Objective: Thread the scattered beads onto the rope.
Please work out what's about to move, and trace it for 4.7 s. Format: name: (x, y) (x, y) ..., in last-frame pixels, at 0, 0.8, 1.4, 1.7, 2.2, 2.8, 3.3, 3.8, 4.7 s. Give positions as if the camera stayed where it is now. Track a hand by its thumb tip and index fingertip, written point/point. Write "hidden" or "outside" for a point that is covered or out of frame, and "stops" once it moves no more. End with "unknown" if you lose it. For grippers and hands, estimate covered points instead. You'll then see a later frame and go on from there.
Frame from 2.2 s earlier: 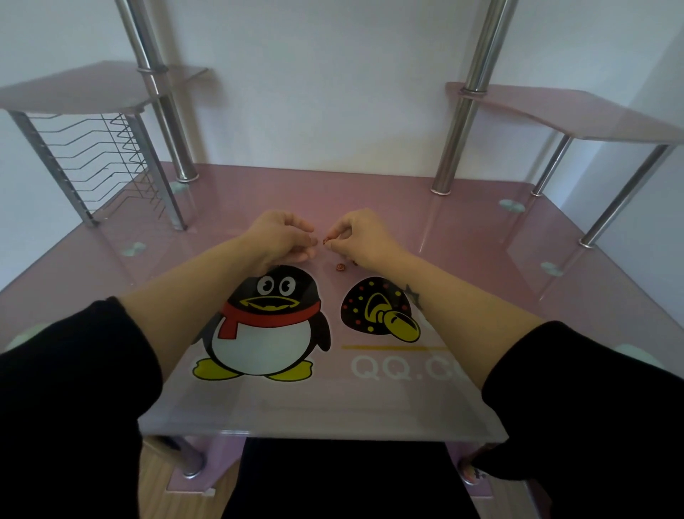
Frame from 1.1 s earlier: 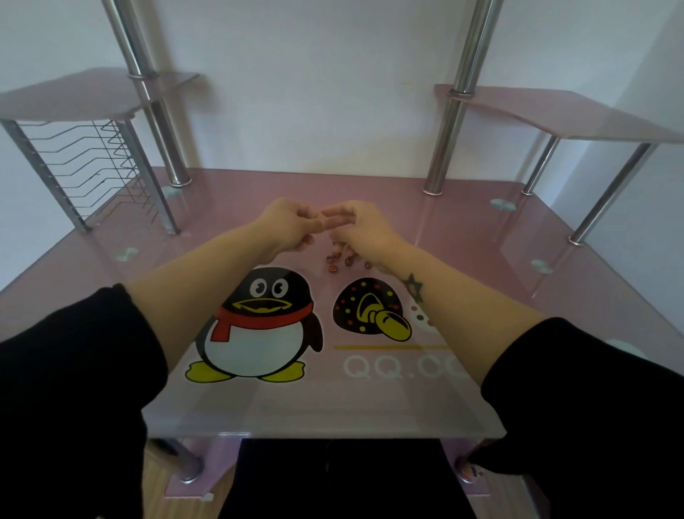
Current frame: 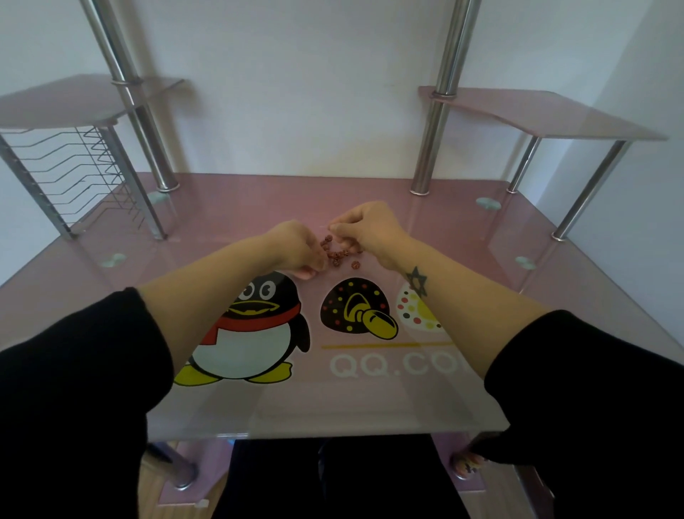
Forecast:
small reddish-brown bead: (324, 266) (321, 243) (323, 245) (323, 246) (325, 243) hidden hidden hidden hidden
left hand: (324, 266)/(323, 263) (312, 252)/(320, 243) (317, 252)/(324, 243) (320, 253)/(323, 242) (324, 247)/(322, 243) (320, 238)/(318, 236) (310, 208)/(308, 201) (320, 211)/(317, 204) (333, 255)/(335, 252)
right hand: (332, 230)/(332, 230) (331, 240)/(331, 243) (331, 241)/(333, 244) (330, 244)/(327, 250) (329, 249)/(326, 245) (323, 242)/(326, 241) (326, 235)/(316, 217) (329, 228)/(322, 214) (331, 220)/(331, 220)

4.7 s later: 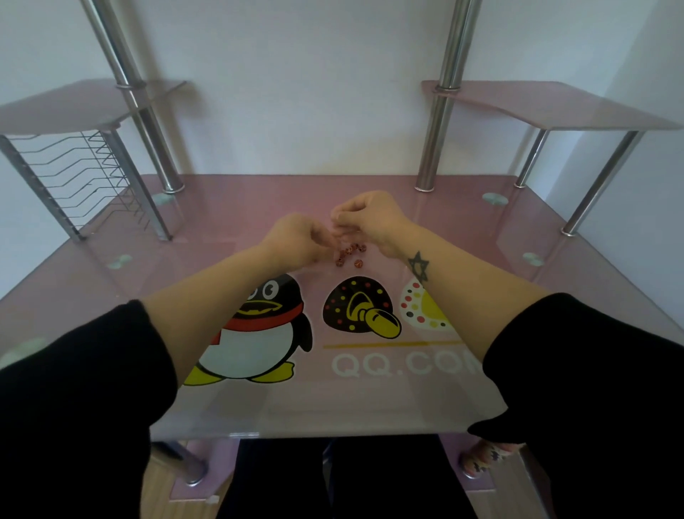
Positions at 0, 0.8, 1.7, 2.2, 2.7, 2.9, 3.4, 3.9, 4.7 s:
thin cord strung with reddish beads: (337, 234) (331, 248) (329, 249) (327, 253) (326, 252) (326, 252) (327, 250) (324, 252) (322, 250)
small reddish-brown bead: (340, 262) (323, 239) (321, 240) (322, 240) (323, 239) (323, 239) (320, 241) (322, 241) hidden
left hand: (335, 254)/(337, 250) (318, 246)/(319, 239) (318, 248)/(315, 240) (322, 249)/(318, 240) (321, 249)/(318, 241) (320, 247)/(317, 240) (315, 248)/(314, 240) (321, 248)/(317, 243) (318, 214)/(313, 208)
right hand: (333, 218)/(333, 218) (330, 236)/(332, 234) (329, 236)/(332, 239) (329, 245)/(328, 238) (330, 244)/(330, 236) (329, 242)/(330, 235) (328, 237)/(329, 238) (327, 244)/(325, 236) (325, 230)/(324, 223)

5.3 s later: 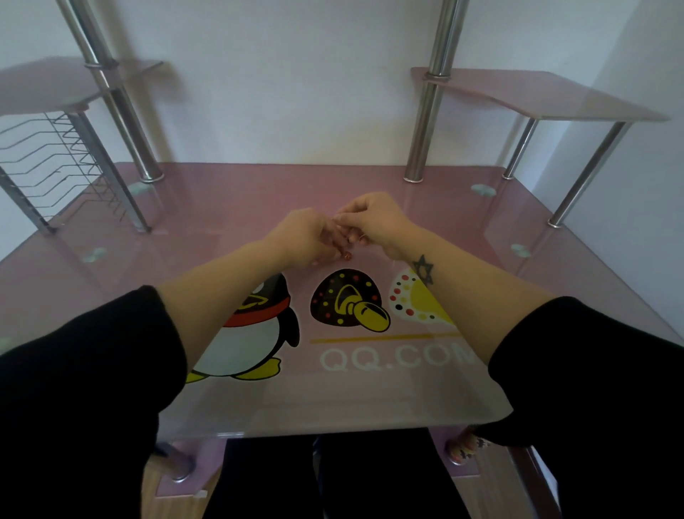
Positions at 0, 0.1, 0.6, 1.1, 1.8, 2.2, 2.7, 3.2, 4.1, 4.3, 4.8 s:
thin cord strung with reddish beads: (338, 228) (339, 228) (321, 242) (318, 242) (318, 242) (318, 242) (317, 243) (313, 244) (311, 242) (313, 240) (340, 223)
small reddish-brown bead: (339, 251) (339, 252) (314, 238) (308, 234) (308, 231) (309, 232) (311, 231) (310, 232) hidden hidden hidden
left hand: (337, 254)/(345, 249) (336, 253)/(343, 248) (311, 243)/(314, 237) (306, 241)/(310, 230) (310, 239)/(301, 230) (312, 238)/(301, 231) (312, 239)/(302, 230) (309, 236)/(311, 228) (314, 221)/(314, 216) (319, 214)/(318, 211) (347, 248)/(349, 243)
right hand: (337, 220)/(337, 222) (337, 221)/(338, 224) (325, 222)/(326, 224) (319, 226)/(321, 228) (324, 223)/(323, 228) (322, 224)/(324, 227) (316, 228)/(320, 232) (313, 233)/(311, 232) (320, 234)/(318, 217) (328, 231)/(320, 221) (340, 216)/(340, 215)

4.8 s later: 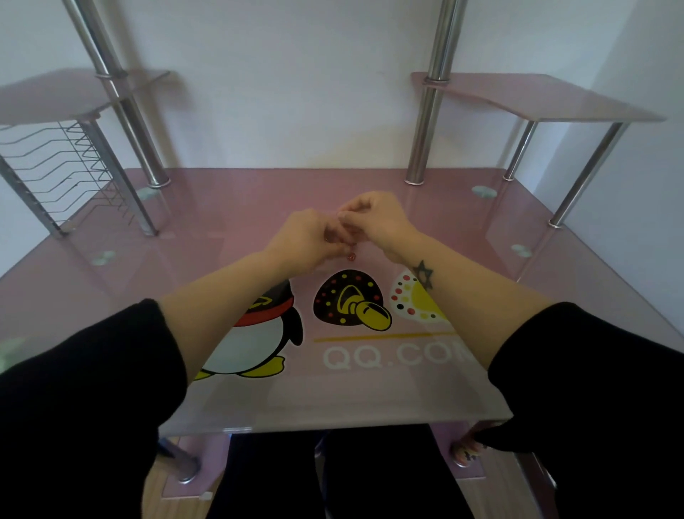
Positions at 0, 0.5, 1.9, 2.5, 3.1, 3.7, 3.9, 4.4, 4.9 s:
thin cord strung with reddish beads: (342, 225) (336, 227) (320, 244) stops
small reddish-brown bead: (351, 257) (341, 248) (317, 241) stops
left hand: (348, 249)/(351, 245) (335, 250)/(342, 244) (315, 248)/(312, 238) stops
right hand: (342, 218)/(341, 217) (338, 222)/(339, 223) (321, 237)/(321, 236) stops

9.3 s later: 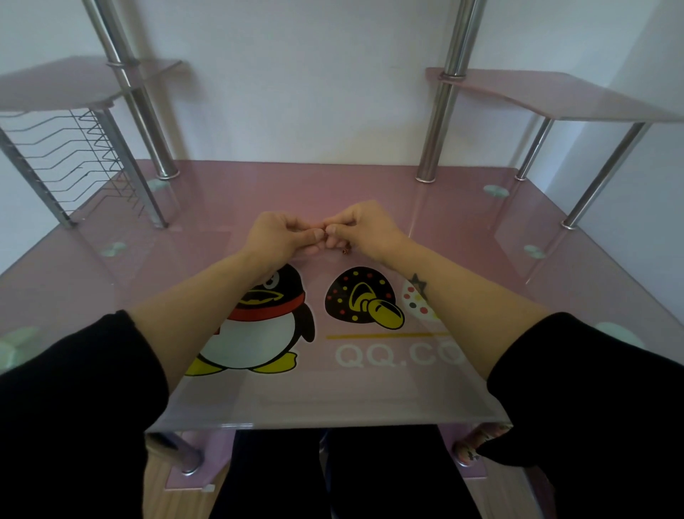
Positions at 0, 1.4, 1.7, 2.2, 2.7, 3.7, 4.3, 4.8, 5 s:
thin cord strung with reddish beads: (328, 242) (347, 239) (354, 240) (362, 241) (332, 246) (337, 246) (331, 245) stops
small reddish-brown bead: hidden (362, 227) (362, 227) (362, 227) (336, 221) (332, 225) (322, 229) stops
left hand: (324, 235)/(322, 232) (339, 220)/(343, 216) (358, 218)/(359, 218) (357, 237)/(354, 233) (337, 212)/(338, 212) (324, 230)/(327, 222) (312, 230)/(319, 222) (316, 229)/(324, 223) (318, 230)/(324, 223)
right hand: (331, 230)/(324, 228) (366, 229)/(365, 234) (380, 228)/(377, 235) (372, 227)/(371, 235) (360, 227)/(360, 235) (337, 222)/(340, 227) (331, 223)/(331, 226) stops

